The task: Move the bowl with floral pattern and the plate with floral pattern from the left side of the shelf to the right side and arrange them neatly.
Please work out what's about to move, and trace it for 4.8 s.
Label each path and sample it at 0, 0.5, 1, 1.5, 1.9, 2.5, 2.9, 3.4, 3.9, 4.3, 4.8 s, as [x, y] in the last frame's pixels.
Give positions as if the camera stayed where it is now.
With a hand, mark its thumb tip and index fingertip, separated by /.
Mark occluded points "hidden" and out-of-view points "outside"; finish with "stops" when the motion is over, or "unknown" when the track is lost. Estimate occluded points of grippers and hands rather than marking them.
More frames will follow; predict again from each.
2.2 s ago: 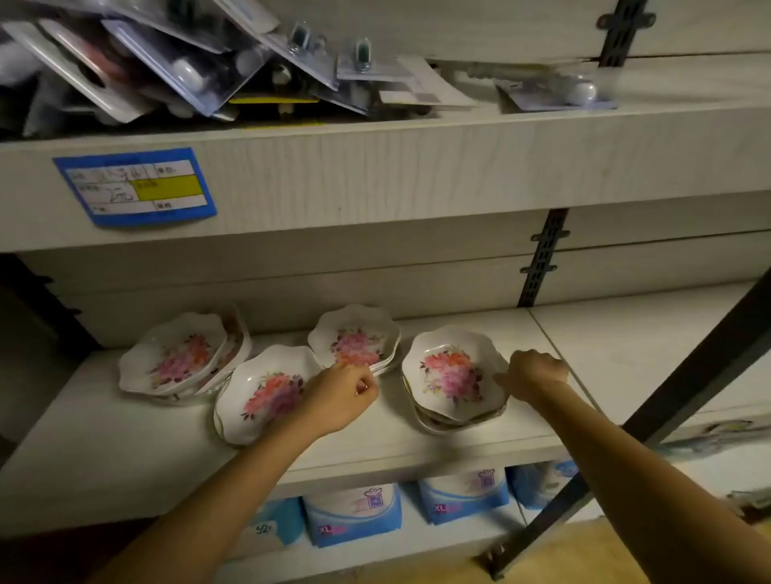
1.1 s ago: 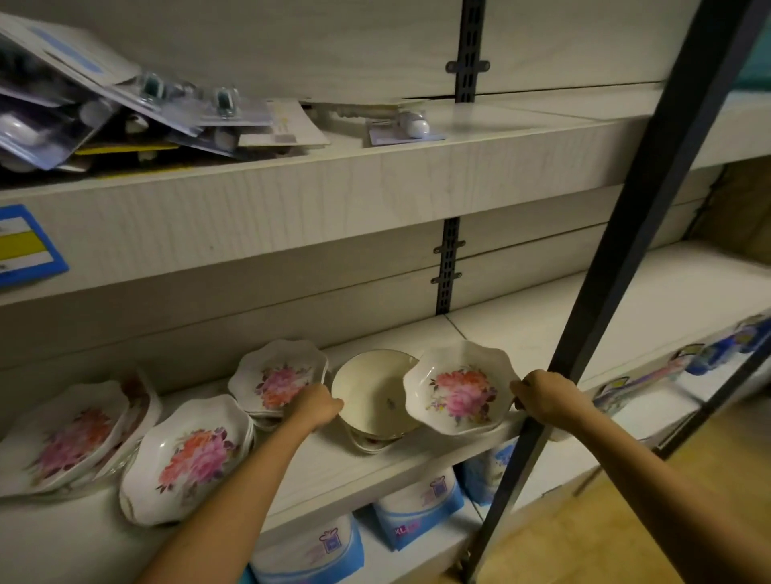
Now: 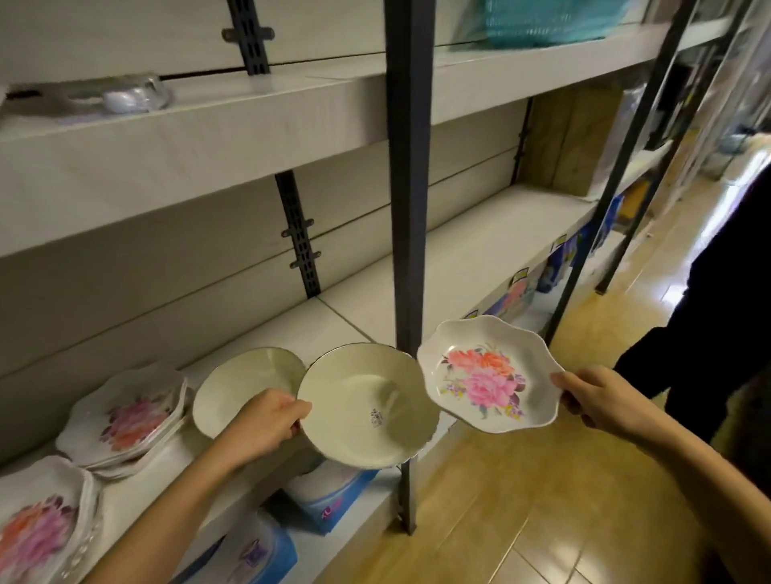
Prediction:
scalloped floral plate: [490, 373] [610, 328] [597, 278] [522, 235] [485, 237] [466, 240] [458, 243] [466, 238] stops
round cream bowl: [367, 405] [528, 368] [511, 287] [441, 254] [418, 268] [412, 269] [405, 269] stops
left hand: [310, 403]/[297, 424] [448, 381]/[453, 403] [465, 310]/[475, 326] [422, 281]/[436, 288] [409, 292]/[422, 291] [410, 277]/[429, 285] [431, 270]/[447, 272] [451, 274]/[457, 278] [465, 326]/[477, 322] [448, 425]/[443, 442] [317, 494]/[334, 496]
right hand: [547, 369]/[567, 407] [666, 322]/[684, 356] [642, 270]/[656, 293] [555, 225]/[567, 239] [515, 227]/[526, 236] [492, 229]/[505, 235] [489, 225]/[492, 240] [488, 232]/[483, 238] [480, 277]/[468, 283] [464, 350]/[448, 356] [370, 371]/[353, 373]

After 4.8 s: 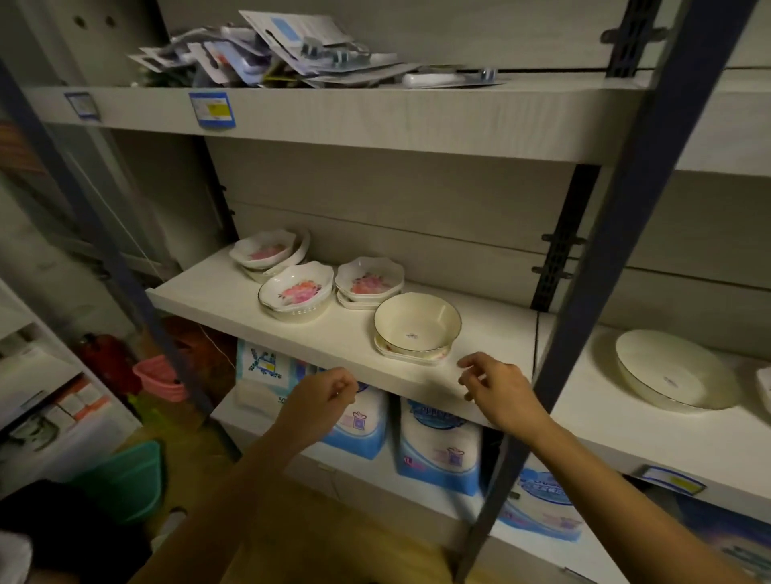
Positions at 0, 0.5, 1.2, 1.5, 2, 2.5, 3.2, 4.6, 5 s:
round cream bowl: [417, 323] [418, 323] [438, 335] [441, 357] [445, 361] [460, 421] outside [706, 366] [679, 360]
square giraffe cartoon plate: [412, 354] [412, 354] [412, 354] [421, 339] [413, 330] [409, 346] [515, 465] [663, 414] [668, 405]
left hand: [354, 383]/[358, 394] [339, 331]/[342, 336] [375, 317]/[359, 337] [383, 328]/[376, 332] [375, 310]/[372, 322] [366, 322]/[357, 337] [463, 435]/[459, 460] [609, 411]/[621, 441] [614, 408]/[628, 432]
right hand: [464, 369]/[456, 360] [451, 331]/[459, 347] [475, 361]/[463, 378] [480, 386]/[463, 406] [485, 388]/[476, 419] [510, 474]/[488, 503] outside outside [758, 392]/[744, 406]

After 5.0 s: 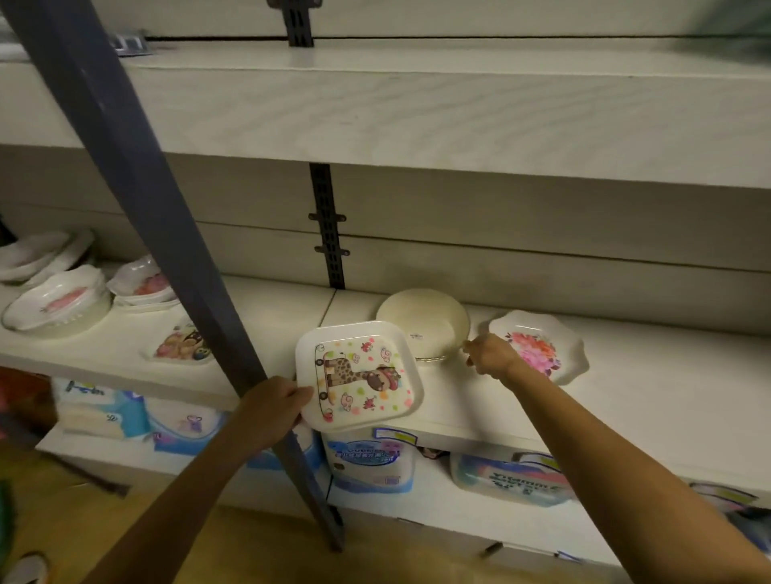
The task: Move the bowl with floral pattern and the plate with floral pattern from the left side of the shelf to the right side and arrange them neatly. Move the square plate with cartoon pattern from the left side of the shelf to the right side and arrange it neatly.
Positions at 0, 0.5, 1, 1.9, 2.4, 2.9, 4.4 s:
square giraffe cartoon plate: [359, 374] [514, 376] [655, 373] stops
left hand: [310, 386]/[307, 409] [471, 370]/[471, 384] [624, 373]/[611, 392] [610, 363]/[591, 376] [424, 418]/[408, 425] [134, 509]/[126, 522] [74, 314]/[68, 324]
right hand: [465, 345]/[465, 358] [660, 414]/[650, 414] outside [749, 409]/[732, 406] [539, 408]/[522, 397] [289, 455]/[285, 446] [203, 320]/[228, 323]

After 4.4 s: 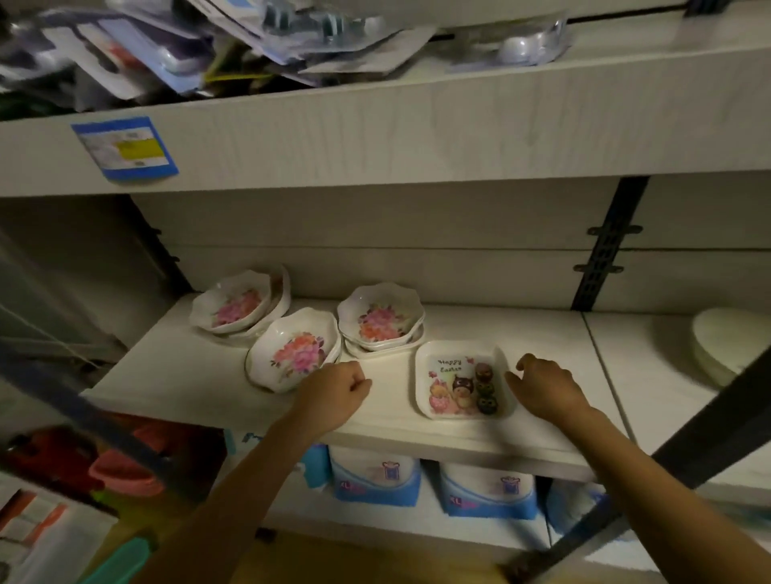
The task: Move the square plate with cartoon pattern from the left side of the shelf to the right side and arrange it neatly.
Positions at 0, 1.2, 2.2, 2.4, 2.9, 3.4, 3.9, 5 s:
square Easter owl plate: [463, 379] [406, 353] [443, 379] [482, 417] [666, 576] outside outside outside
scalloped floral plate: [294, 349] [299, 348] [314, 345] [365, 361] [482, 447] outside outside outside
left hand: [370, 374]/[361, 386] [265, 368]/[246, 369] [259, 347]/[261, 363] [310, 353]/[314, 370] [420, 418]/[411, 439] [626, 575]/outside outside outside
right hand: [507, 368]/[520, 368] [445, 350]/[453, 361] [489, 390]/[498, 395] [543, 435]/[546, 437] outside outside outside outside

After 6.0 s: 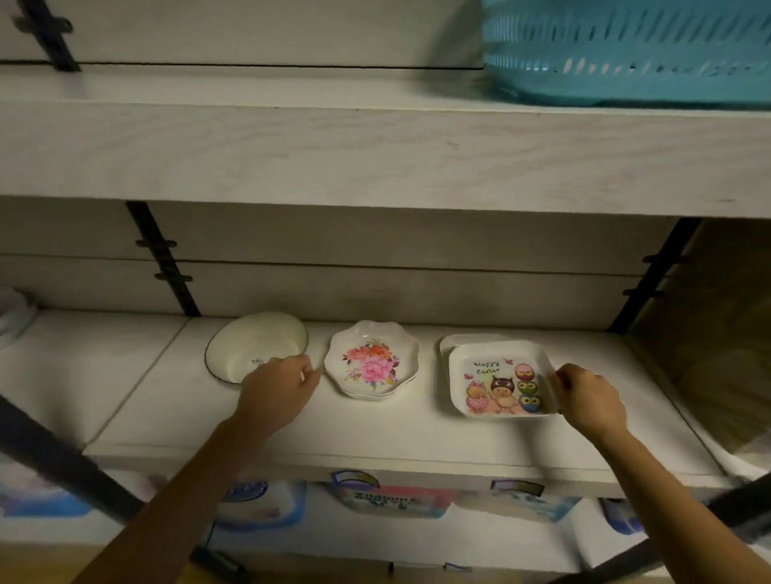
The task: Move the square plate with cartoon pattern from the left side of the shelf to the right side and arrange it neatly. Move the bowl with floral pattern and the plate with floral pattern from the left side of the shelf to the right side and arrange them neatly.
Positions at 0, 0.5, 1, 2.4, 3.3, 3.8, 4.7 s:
square Easter owl plate: [505, 379] [484, 362] stops
left hand: [318, 363]/[307, 381] [257, 405]/[248, 430] [177, 457]/[175, 475] outside outside outside outside
right hand: [553, 380]/[556, 382] [531, 359]/[533, 363] [409, 377]/[401, 361] outside outside outside outside

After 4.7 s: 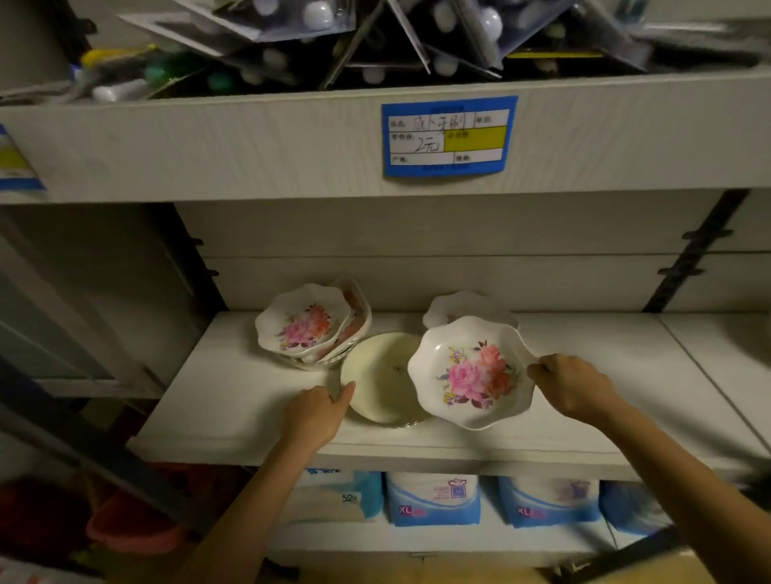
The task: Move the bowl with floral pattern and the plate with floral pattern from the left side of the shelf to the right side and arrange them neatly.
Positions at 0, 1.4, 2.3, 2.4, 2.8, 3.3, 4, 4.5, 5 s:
scalloped floral plate: [473, 372] [710, 467] outside outside outside outside outside outside outside
round cream bowl: [383, 379] [516, 382] outside outside outside outside outside outside outside
left hand: [351, 380]/[331, 415] [466, 375]/[463, 398] outside outside outside outside outside outside outside
right hand: [531, 360]/[538, 391] outside outside outside outside outside outside outside outside

